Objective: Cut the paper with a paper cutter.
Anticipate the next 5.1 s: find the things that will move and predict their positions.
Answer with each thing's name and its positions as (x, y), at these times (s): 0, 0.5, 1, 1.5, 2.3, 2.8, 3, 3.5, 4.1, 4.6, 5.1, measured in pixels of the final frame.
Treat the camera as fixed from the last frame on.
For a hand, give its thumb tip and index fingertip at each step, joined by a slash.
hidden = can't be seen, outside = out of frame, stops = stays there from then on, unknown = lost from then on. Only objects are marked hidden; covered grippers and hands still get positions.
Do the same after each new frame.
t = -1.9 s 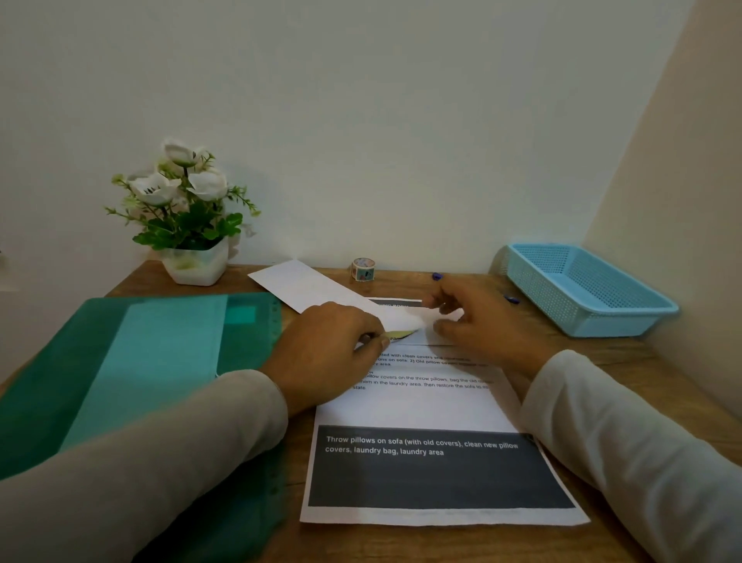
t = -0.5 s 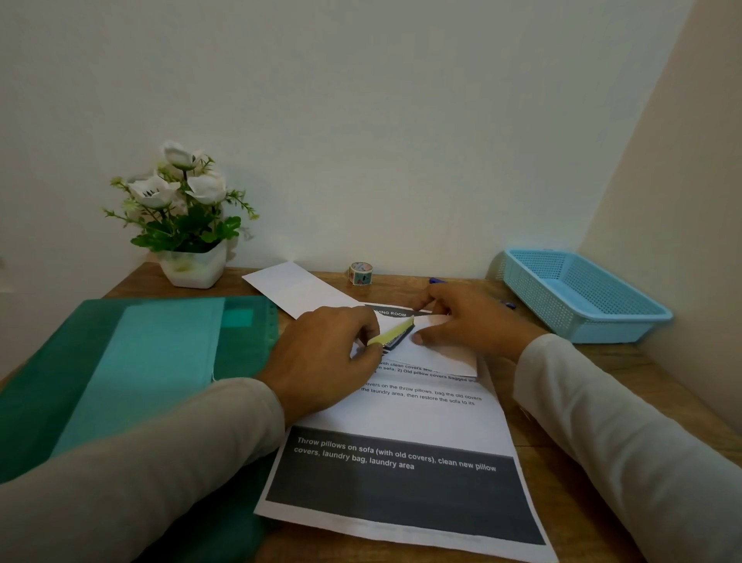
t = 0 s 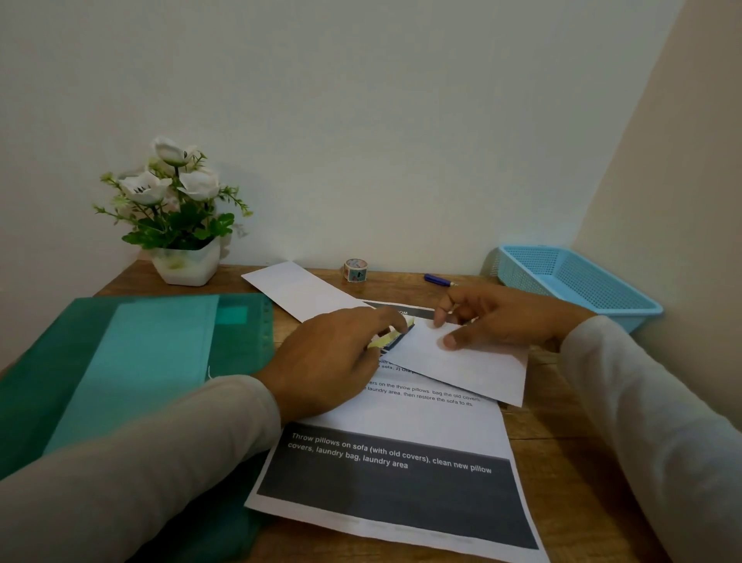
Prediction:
white envelope: (315, 298) (294, 295) (293, 295) (298, 295) (305, 297) (322, 300) (312, 299) (327, 298) (325, 297) (331, 292) (338, 289)
folded white paper: (458, 359) (475, 341) (482, 341) (475, 350) (473, 358) (447, 369) (438, 362) (424, 358) (409, 340) (412, 323) hidden
left hand: (382, 343)/(404, 325) (366, 327)/(382, 299) (365, 328)/(380, 298) (374, 334)/(387, 303) (378, 334)/(393, 304) (383, 341)/(400, 313) (379, 337)/(393, 308) (391, 343)/(409, 318) (387, 340)/(406, 311) (392, 336)/(412, 306) (401, 339)/(418, 299)
right hand: (440, 340)/(431, 326) (467, 323)/(450, 312) (472, 321)/(455, 312) (460, 337)/(443, 327) (457, 344)/(435, 339) (420, 339)/(415, 319) (442, 352)/(423, 326) (410, 338)/(404, 300) (415, 348)/(403, 309) (403, 336)/(394, 298) (403, 323)/(398, 305)

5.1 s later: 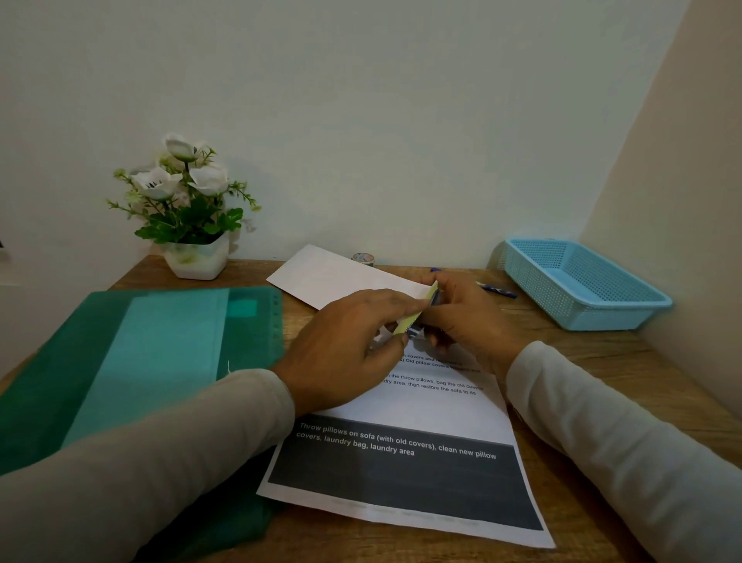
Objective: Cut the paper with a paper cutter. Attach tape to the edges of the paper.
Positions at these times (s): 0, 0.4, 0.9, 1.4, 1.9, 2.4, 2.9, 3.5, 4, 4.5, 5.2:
white envelope: (345, 282) (391, 252) (400, 186) (409, 116) (406, 257) (406, 263) (408, 268) (436, 253) (437, 325) (441, 361) (402, 361)
left hand: (408, 331)/(426, 291) (393, 283)/(402, 224) (381, 171)/(388, 158) (380, 86)/(387, 68) (356, 108)/(337, 71) (392, 94)/(402, 73) (406, 95)/(409, 103) (344, 84)/(355, 86) (328, 283)/(332, 275) (361, 337)/(368, 334) (369, 336)/(372, 332)
right hand: (410, 315)/(405, 298) (462, 229)/(447, 229) (475, 26)/(444, 66) (456, 105)/(433, 92) (470, 128)/(498, 74) (455, 107)/(453, 83) (440, 112)/(431, 125) (445, 160)/(433, 146) (421, 281)/(411, 254) (424, 341)/(417, 316) (389, 328)/(372, 322)

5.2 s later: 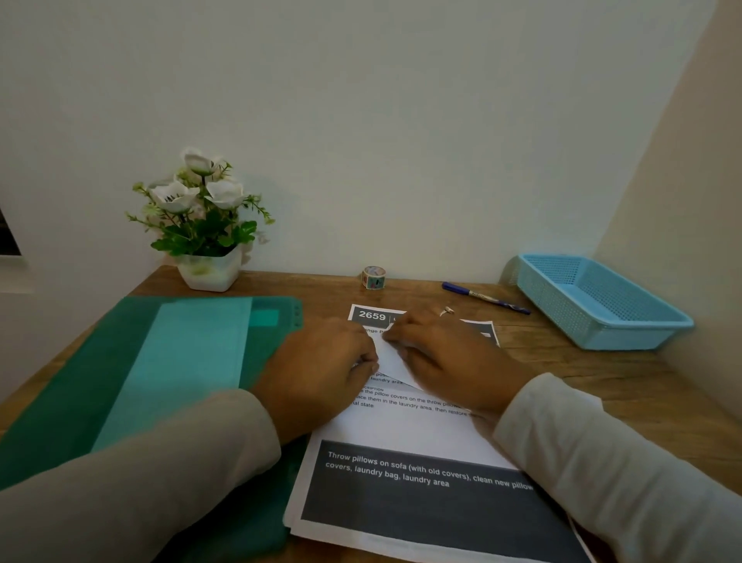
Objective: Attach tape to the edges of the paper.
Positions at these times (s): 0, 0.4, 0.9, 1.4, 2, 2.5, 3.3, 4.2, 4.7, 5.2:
white envelope: (415, 378) (413, 375) (410, 377) (402, 377) (406, 374) (446, 376) (423, 358) (401, 357) (411, 364) (411, 364)
small patterned tape roll: (373, 277) (373, 277) (373, 277) (373, 277) (373, 277) (373, 277) (373, 277) (373, 277) (377, 279) (413, 319)
left hand: (383, 353)/(385, 348) (384, 356)/(385, 345) (378, 363)/(382, 351) (376, 361)/(381, 351) (378, 361)/(382, 350) (384, 362)/(378, 356) (345, 326)/(357, 311) (368, 289)/(373, 283) (370, 274)/(372, 273) (421, 320)/(406, 330)
right hand: (401, 344)/(385, 338) (413, 338)/(389, 340) (407, 338)/(388, 337) (395, 343)/(378, 345) (398, 337)/(379, 338) (420, 375)/(427, 334) (436, 327)/(432, 304) (433, 355)/(440, 332) (433, 354)/(440, 331) (434, 338)/(442, 326)

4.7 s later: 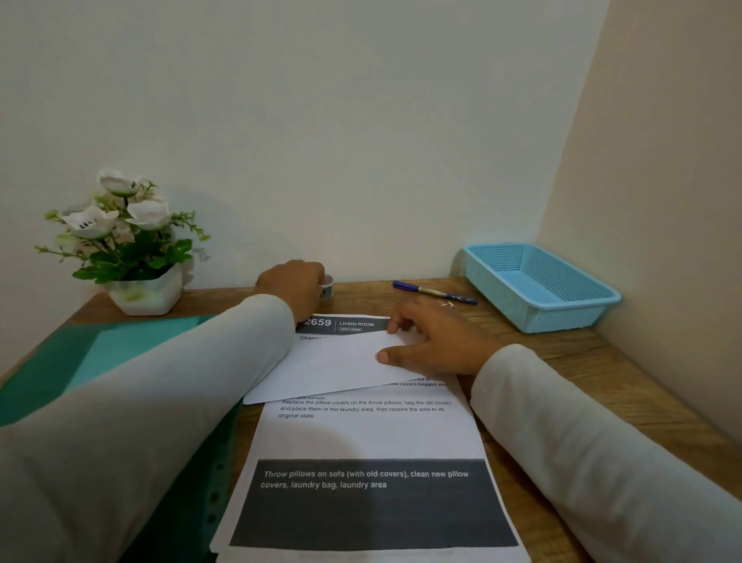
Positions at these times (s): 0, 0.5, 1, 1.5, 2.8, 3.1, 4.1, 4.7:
small patterned tape roll: (325, 286) (353, 323) (358, 333) (356, 333) (357, 325) (348, 323) (316, 289) (315, 288)
stamp-like piece of tape: hidden hidden hidden hidden (372, 328) (374, 327) (383, 320) (386, 316)
left hand: (316, 281)/(320, 279) (361, 324)/(347, 335) (364, 342)/(356, 343) (361, 348)/(357, 340) (358, 338)/(351, 340) (349, 330)/(345, 334) (329, 292)/(324, 269) (387, 320)/(376, 328)
right hand: (379, 356)/(387, 331) (378, 339)/(387, 326) (374, 341)/(368, 324) (369, 342)/(374, 329) (381, 333)/(381, 336) (387, 327)/(388, 331) (393, 320)/(395, 325) (388, 320)/(395, 315)

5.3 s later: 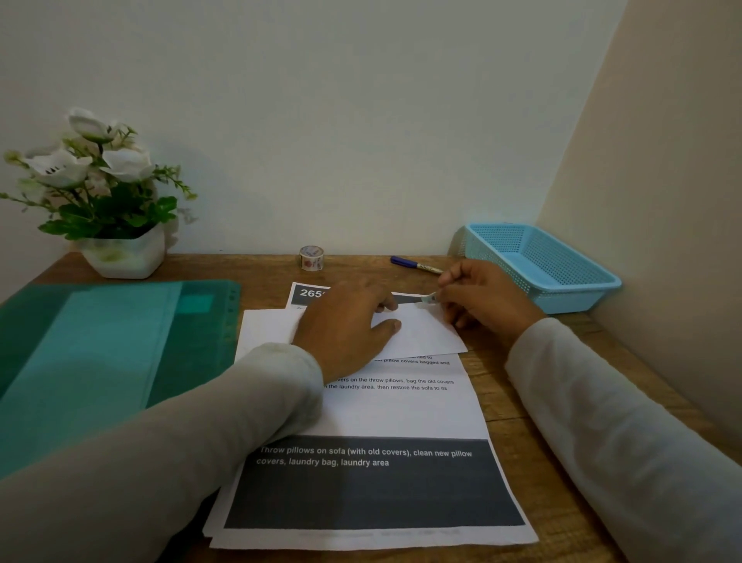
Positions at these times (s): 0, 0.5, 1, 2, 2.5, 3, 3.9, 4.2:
stamp-like piece of tape: (431, 298) (421, 308) stops
left hand: (400, 317)/(396, 299) (402, 319)/(412, 295) (405, 319)/(416, 299) (404, 322)/(402, 298) stops
right hand: (441, 296)/(442, 287) (421, 307)/(427, 293) (424, 303)/(425, 300) (426, 323)/(405, 307) (426, 312)/(423, 304) (425, 318)/(415, 307) (421, 319)/(412, 308) (421, 321)/(417, 303)

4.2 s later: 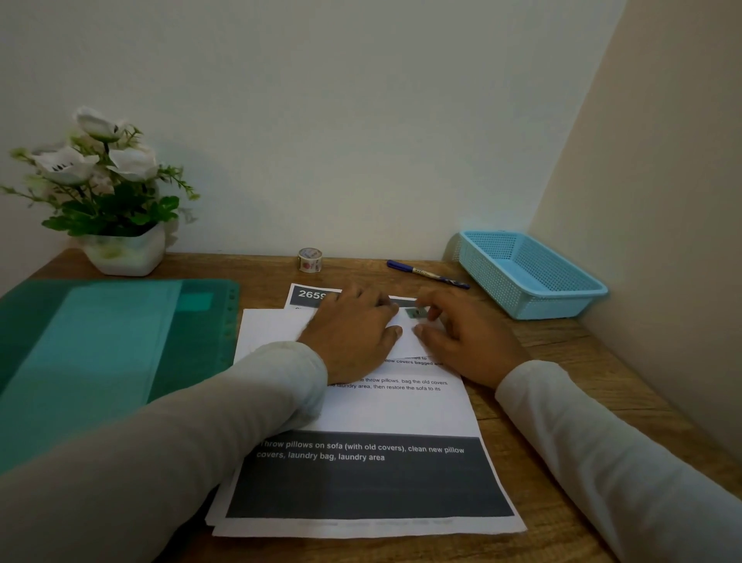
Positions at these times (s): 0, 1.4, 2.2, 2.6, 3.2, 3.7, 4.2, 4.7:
white envelope: (345, 333) (351, 344) (346, 356) (348, 356) (343, 357) (354, 343) (400, 283) (409, 268)
stamp-like piece of tape: (415, 312) (418, 314) (408, 312) (411, 311) (405, 307) (419, 270) (491, 255) (499, 256)
left hand: (400, 326)/(396, 302) (385, 344)/(354, 313) (383, 343)/(356, 315) (386, 343)/(362, 310) (388, 340)/(376, 311) (388, 286)/(394, 286) (346, 237)/(320, 174) (326, 259)/(327, 251)
right hand: (416, 323)/(412, 305) (403, 332)/(422, 292) (401, 329)/(434, 301) (415, 314)/(445, 294) (432, 294)/(437, 322) (432, 285)/(433, 281) (480, 259)/(479, 253) (489, 261)/(491, 254)

